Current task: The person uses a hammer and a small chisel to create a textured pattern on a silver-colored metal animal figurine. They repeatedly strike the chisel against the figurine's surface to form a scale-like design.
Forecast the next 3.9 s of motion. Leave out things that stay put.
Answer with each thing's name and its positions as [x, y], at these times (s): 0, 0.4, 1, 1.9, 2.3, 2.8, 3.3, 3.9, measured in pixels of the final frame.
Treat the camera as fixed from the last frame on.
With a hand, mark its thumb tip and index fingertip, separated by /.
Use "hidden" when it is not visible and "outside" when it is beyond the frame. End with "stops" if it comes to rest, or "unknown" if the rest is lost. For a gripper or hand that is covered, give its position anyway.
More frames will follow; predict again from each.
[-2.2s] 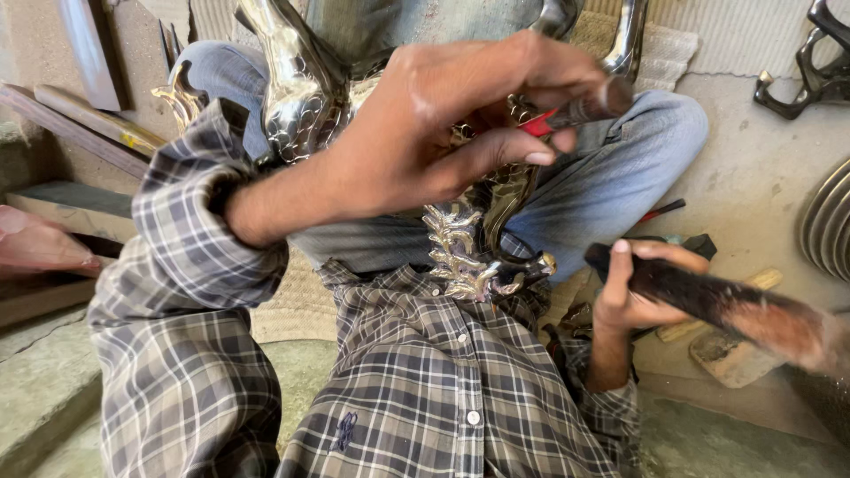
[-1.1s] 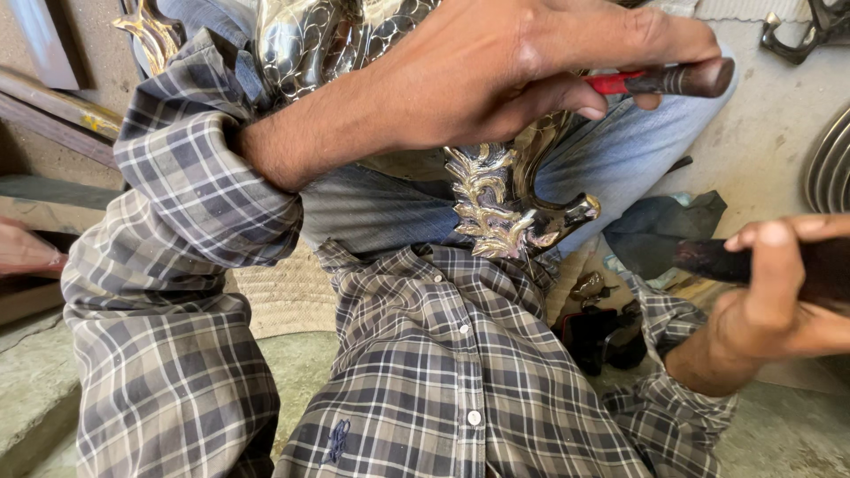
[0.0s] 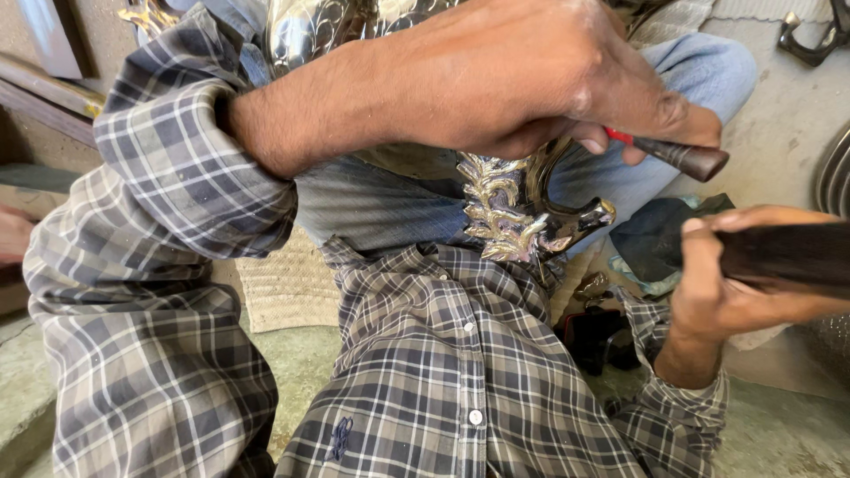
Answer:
small metal chisel with red band: [651, 146] [655, 89] [643, 130] [628, 65] [634, 102] [536, 58] [501, 61] hidden
dark wooden mallet stick: [790, 256] [792, 173] [801, 208] [793, 188] [832, 237] [722, 46] outside [679, 69]
left hand: [580, 107]/[701, 113] [628, 96]/[726, 53] [592, 105]/[700, 99] [588, 101]/[672, 33] [569, 105]/[652, 65] [539, 80]/[545, 3] [516, 83]/[490, 28] [518, 87]/[485, 37]
right hand: [713, 228]/outside [717, 222]/outside [716, 231]/outside [712, 210]/outside [763, 204]/outside [753, 137]/[788, 69] [753, 96]/[726, 17] [798, 119]/[827, 27]

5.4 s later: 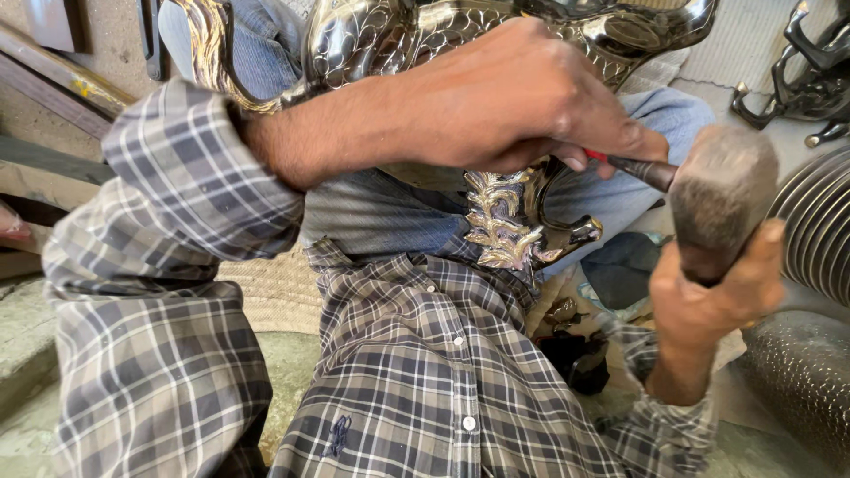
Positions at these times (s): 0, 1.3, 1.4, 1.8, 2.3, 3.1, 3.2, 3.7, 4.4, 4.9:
small metal chisel with red band: [624, 165] [521, 82] [529, 87] [564, 105] [608, 128] [586, 198] [590, 195] [608, 168] [569, 123] [519, 87]
dark wooden mallet stick: [717, 202] [701, 12] [653, 57] [626, 56] [782, 177] [692, 277] [753, 312] [794, 239] outside [701, 35]
left hand: [581, 150]/[658, 138] [532, 109]/[537, 67] [528, 113]/[526, 84] [510, 112]/[486, 96] [573, 135]/[638, 114] [553, 195]/[637, 220] [553, 191]/[633, 208] [557, 144]/[630, 140] [530, 133]/[576, 89] [526, 108]/[522, 48]
right hand: [685, 243]/[825, 253] [824, 113]/[754, 39] [819, 116]/[736, 50] [836, 118]/[756, 9] [697, 215]/[831, 180] [674, 265]/[731, 280] [671, 263]/[755, 298] [687, 228]/[813, 240] [758, 203]/[844, 139] [802, 121]/[778, 18]

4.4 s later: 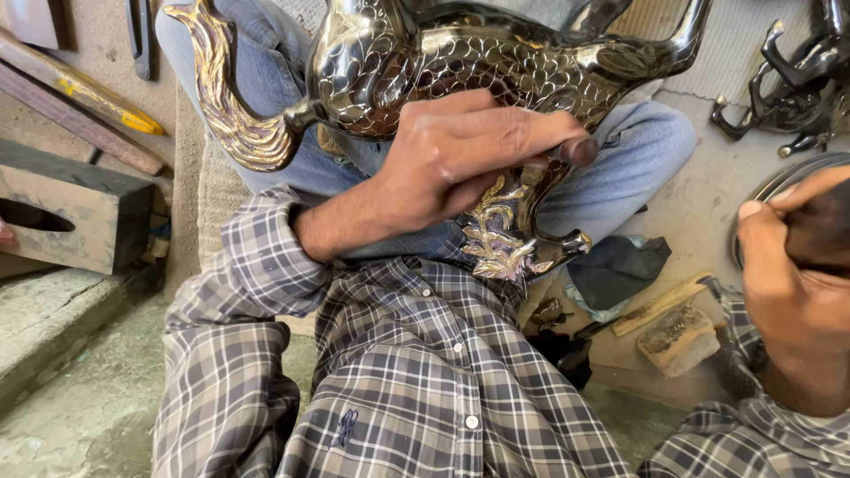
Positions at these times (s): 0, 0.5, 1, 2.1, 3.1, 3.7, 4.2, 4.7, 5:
small metal chisel with red band: [564, 153] [519, 116] [550, 127] [650, 159] [626, 153] [569, 115] [620, 133] [613, 142] [608, 144]
dark wooden mallet stick: [821, 232] [686, 72] [665, 101] [800, 175] [704, 160] [679, 106] [819, 215] [733, 157] [822, 143]
left hand: [527, 158]/[573, 124] [524, 134]/[522, 82] [558, 137]/[561, 89] [574, 153]/[692, 132] [575, 153]/[660, 123] [572, 137]/[593, 69] [573, 149]/[650, 102] [579, 158]/[659, 109] [568, 152]/[649, 109]
right hand: [734, 223]/[809, 176] [773, 153]/[754, 66] [757, 153]/[774, 63] [699, 214]/[823, 170] [731, 200]/[846, 147] [770, 169]/[806, 75] [747, 221]/[811, 194] [727, 209]/[835, 152] [724, 204]/outside

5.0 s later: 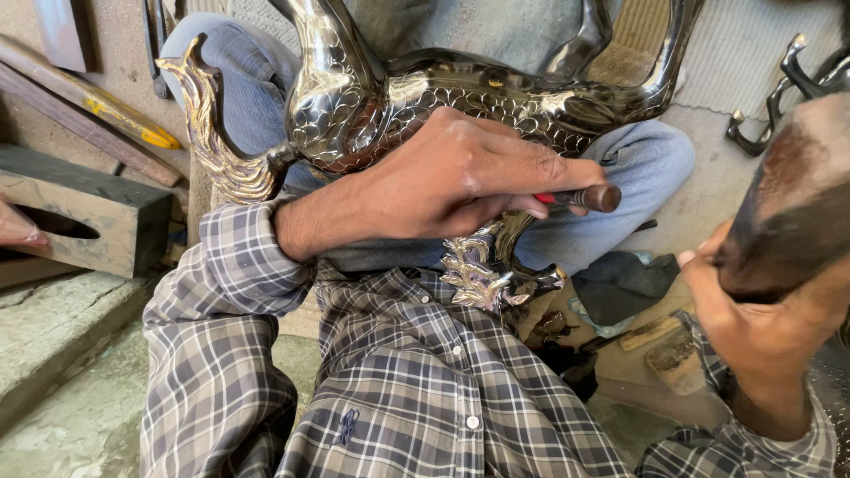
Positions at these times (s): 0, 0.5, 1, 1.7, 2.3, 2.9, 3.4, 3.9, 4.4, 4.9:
small metal chisel with red band: [564, 198] [569, 206] [566, 238] [560, 246] [547, 171] [553, 162] [529, 167] [516, 164] [541, 171] [602, 181]
dark wooden mallet stick: [790, 199] [791, 253] [772, 298] [773, 342] [665, 212] [820, 160] [632, 88] [634, 105] [654, 115] [816, 123]
left hand: [531, 200]/[599, 170] [505, 197]/[605, 185] [535, 234]/[604, 225] [521, 236]/[588, 231] [543, 200]/[559, 149] [556, 189]/[570, 133] [536, 184]/[537, 153] [537, 182]/[508, 136] [548, 186]/[539, 155] [572, 202]/[622, 155]
right hand: [700, 248]/[815, 199] [700, 250]/[777, 233] [673, 267]/[731, 268] [662, 274]/[713, 275] [580, 232]/[630, 222] [719, 216]/outside [761, 168]/[757, 72] [793, 155]/[754, 71] [778, 193]/[791, 83] [738, 224]/[792, 142]

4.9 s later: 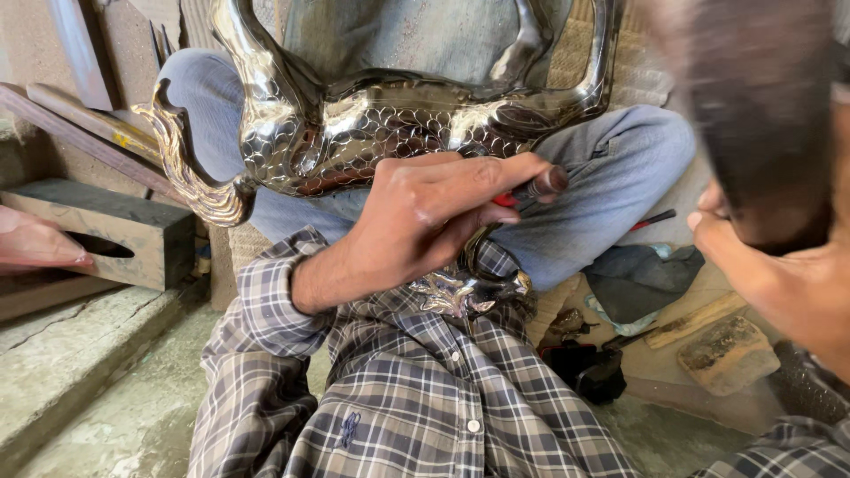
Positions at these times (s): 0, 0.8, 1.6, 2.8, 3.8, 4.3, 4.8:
small metal chisel with red band: [527, 191] [480, 184] [484, 180] [552, 203] [560, 282] [580, 224] [567, 235]
dark wooden mallet stick: [764, 113] [778, 106] [602, 146] [755, 163] [691, 351] [657, 292] [707, 273]
left hand: [507, 213]/[537, 166] [487, 203]/[483, 160] [498, 192]/[487, 153] [534, 218]/[569, 182] [528, 258]/[589, 281] [560, 224]/[613, 212] [526, 233]/[604, 217]
right hand: [696, 224]/[736, 135] [697, 190]/[705, 152] [700, 209]/[672, 119] [707, 227]/[733, 191] [610, 268]/[667, 273] [590, 253]/[664, 246] [603, 281]/[719, 279]

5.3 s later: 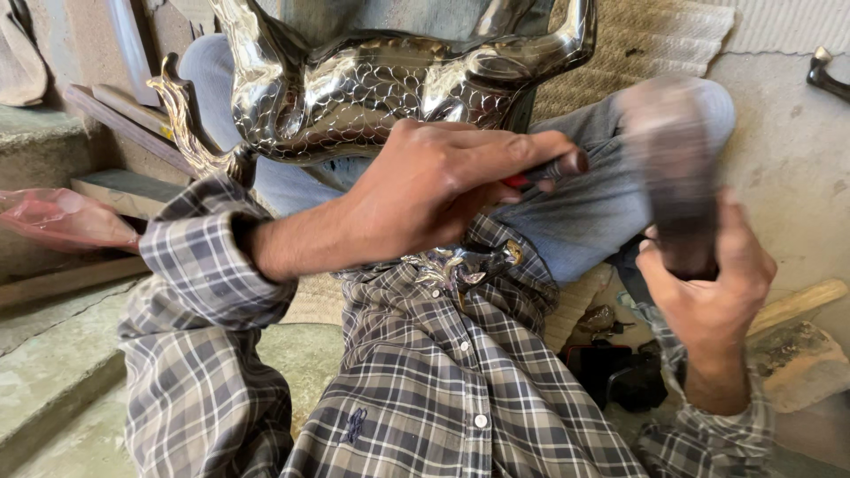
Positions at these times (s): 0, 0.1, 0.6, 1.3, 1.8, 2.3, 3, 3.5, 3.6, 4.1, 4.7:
small metal chisel with red band: [538, 173] [530, 165] [507, 148] [546, 193] [549, 221] [535, 262] [540, 202] [539, 198] [538, 196] [517, 177] [536, 208]
dark wooden mallet stick: [675, 175] [749, 146] [684, 137] [648, 178] [741, 245] [727, 371] [679, 230] [653, 196] [705, 187] [767, 159] [678, 200]
left hand: [518, 187]/[560, 149] [509, 176]/[548, 135] [503, 179]/[508, 122] [521, 202]/[575, 169] [516, 212]/[575, 203] [510, 262]/[573, 273] [509, 215]/[572, 174] [510, 205]/[571, 175] [509, 205]/[560, 169] [502, 198]/[533, 151] [506, 223]/[561, 182]
right hand: [652, 235]/[724, 189] [659, 235]/[724, 178] [688, 211]/[762, 160] [654, 233]/[714, 182] [626, 256]/[728, 230] [599, 263]/[633, 264] [621, 250]/[722, 250] [648, 245]/[728, 206] [651, 248]/[736, 202] [679, 240]/[754, 202] [638, 252]/[714, 201]

